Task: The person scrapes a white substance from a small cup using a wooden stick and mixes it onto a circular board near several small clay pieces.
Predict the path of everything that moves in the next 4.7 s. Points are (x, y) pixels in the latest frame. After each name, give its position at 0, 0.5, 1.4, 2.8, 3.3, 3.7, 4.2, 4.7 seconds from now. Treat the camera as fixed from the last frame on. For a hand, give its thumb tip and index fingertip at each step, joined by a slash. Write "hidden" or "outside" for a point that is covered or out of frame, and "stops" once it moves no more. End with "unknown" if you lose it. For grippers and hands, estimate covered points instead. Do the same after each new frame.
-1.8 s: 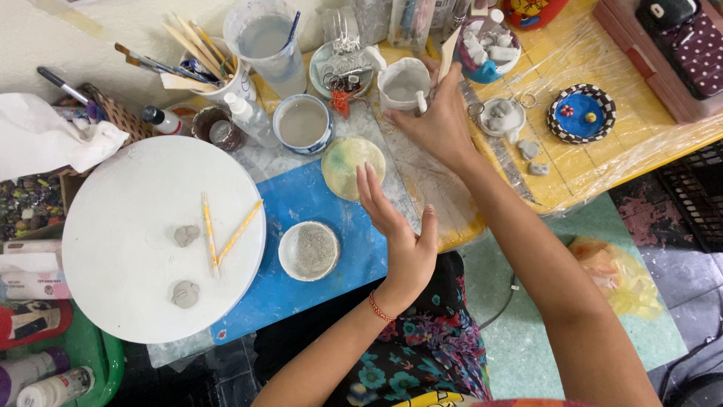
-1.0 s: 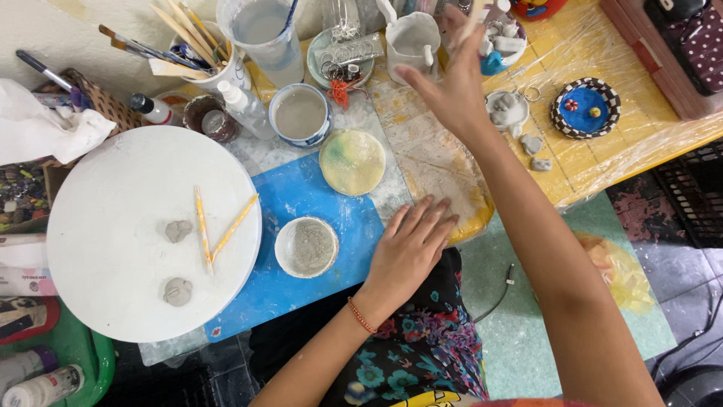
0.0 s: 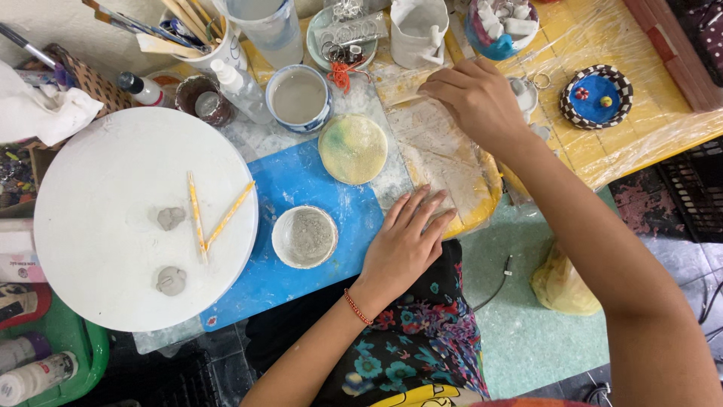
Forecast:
flat wooden sculpting stick: (411, 98) (407, 103) (404, 104) (409, 111) (427, 107) (416, 108) (409, 111) (414, 116)
right hand: (436, 100)/(428, 89) (428, 101)/(420, 93) (426, 101)/(424, 96) (428, 107)/(419, 103) (453, 108)/(447, 105) (442, 106)/(436, 105) (430, 111)/(427, 108) (441, 111)/(435, 108)

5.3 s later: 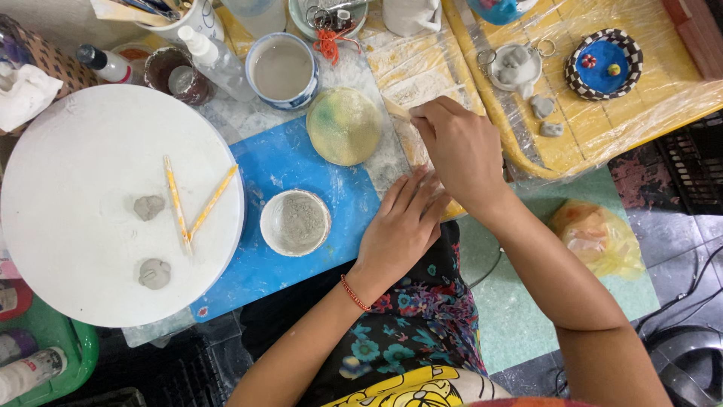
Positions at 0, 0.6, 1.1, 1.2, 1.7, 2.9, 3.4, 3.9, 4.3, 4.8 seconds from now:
flat wooden sculpting stick: (403, 113) (401, 116) (414, 111) (405, 117) (416, 122) (428, 148) (425, 136) (432, 117) (439, 152) (450, 168)
left hand: (435, 223)/(445, 190) (436, 224)/(442, 191) (435, 224)/(446, 190) (433, 224)/(445, 189) (435, 223)/(443, 192) (436, 215)/(431, 201) (437, 216)/(431, 202) (437, 215)/(432, 202) (431, 234)/(439, 215) (448, 233)/(437, 227)
right hand: (415, 120)/(417, 117) (414, 124)/(418, 121) (425, 117)/(430, 115) (419, 123)/(423, 120) (430, 127)/(433, 123) (444, 156)/(447, 150) (439, 141)/(442, 135) (446, 120)/(448, 117) (457, 149)/(459, 145) (468, 159)/(468, 156)

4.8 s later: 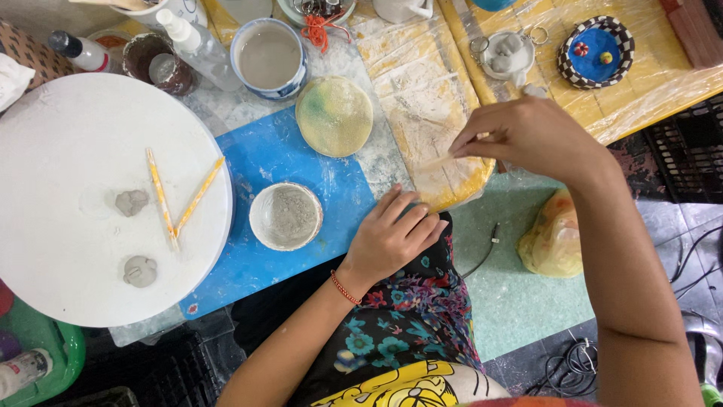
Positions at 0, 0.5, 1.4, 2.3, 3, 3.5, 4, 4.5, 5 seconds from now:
flat wooden sculpting stick: (442, 159) (436, 108) (447, 114) (441, 128) (416, 83) (410, 71) (412, 83) (415, 90) (419, 80)
left hand: (440, 226)/(430, 220) (442, 229)/(444, 201) (449, 234)/(458, 191) (421, 188)/(414, 167) (422, 190)/(413, 143) (420, 189)/(412, 162) (415, 186)/(410, 164) stops
right hand: (460, 151)/(460, 147) (450, 105)/(455, 95) (464, 103)/(465, 95) (456, 138)/(456, 129) (445, 79)/(435, 76) (448, 73)/(433, 61) (453, 80)/(434, 73) (457, 84)/(439, 77) (459, 81)/(441, 72)

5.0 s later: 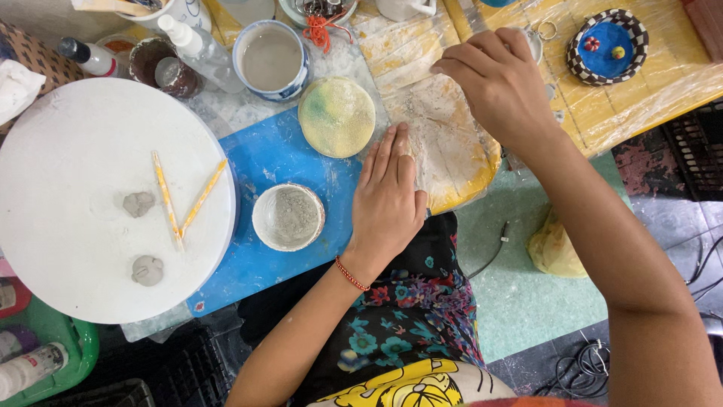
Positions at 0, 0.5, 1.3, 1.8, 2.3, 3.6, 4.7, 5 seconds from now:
flat wooden sculpting stick: (423, 77) (428, 67) (434, 86) (447, 91) (444, 96) (457, 90) (438, 105) (440, 108)
left hand: (415, 187)/(409, 163) (418, 186)/(410, 160) (417, 185)/(412, 160) (415, 186)/(405, 139) (420, 179)/(403, 139) (427, 160)/(414, 123) (428, 161)/(418, 129) (428, 162)/(420, 130)
right hand: (464, 78)/(445, 69) (469, 73)/(451, 63) (475, 88)/(458, 78) (472, 113)/(469, 94) (464, 114)/(464, 96) (482, 98)/(477, 97) (456, 109)/(448, 102) (458, 113)/(452, 104)

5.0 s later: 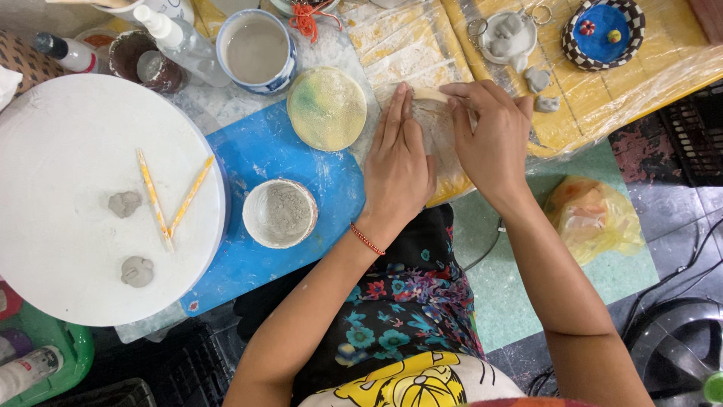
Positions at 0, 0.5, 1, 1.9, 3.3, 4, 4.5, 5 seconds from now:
flat wooden sculpting stick: (434, 96) (417, 121) (294, 204) (436, 94) (424, 92) (439, 102) (434, 111) (445, 114)
small white bowl of clay powder: (280, 213) (280, 213) (280, 213) (336, 184) (371, 139) stops
left hand: (423, 152)/(414, 119) (401, 192)/(394, 154) (286, 260)/(273, 266) (362, 208)/(318, 165) (448, 203)/(435, 179) (460, 168)/(434, 145) (459, 154)/(430, 131) (458, 166)/(439, 141)
right hand: (452, 101)/(446, 91) (440, 124)/(431, 118) (328, 212)/(310, 196) (464, 106)/(454, 100) (459, 117)/(447, 91) (461, 112)/(456, 104) (451, 122)/(449, 112) (464, 123)/(459, 112)

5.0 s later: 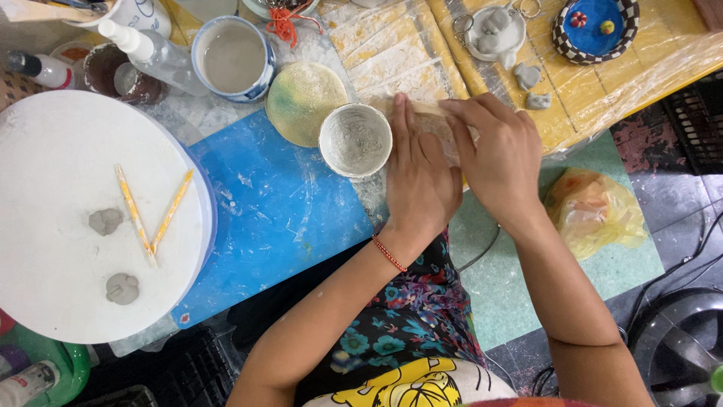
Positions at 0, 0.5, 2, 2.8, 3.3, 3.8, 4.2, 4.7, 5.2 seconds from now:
flat wooden sculpting stick: (432, 110) (394, 132) (409, 90) (405, 88) (409, 87) (419, 85) (417, 107) (419, 106) (416, 115)
left hand: (449, 162)/(428, 138) (379, 188)/(372, 181) (443, 196)/(424, 169) (445, 202)/(425, 173) (442, 197)/(426, 176) (451, 184)/(423, 161) (452, 179)/(424, 158) (449, 170)/(419, 152) (451, 166)/(421, 147)
right hand: (452, 119)/(447, 108) (423, 144)/(417, 126) (450, 99)/(436, 84) (445, 94)/(431, 81) (448, 95)/(434, 84) (453, 98)/(442, 84) (457, 118)/(440, 97) (445, 115)/(447, 108) (440, 125)/(439, 115)

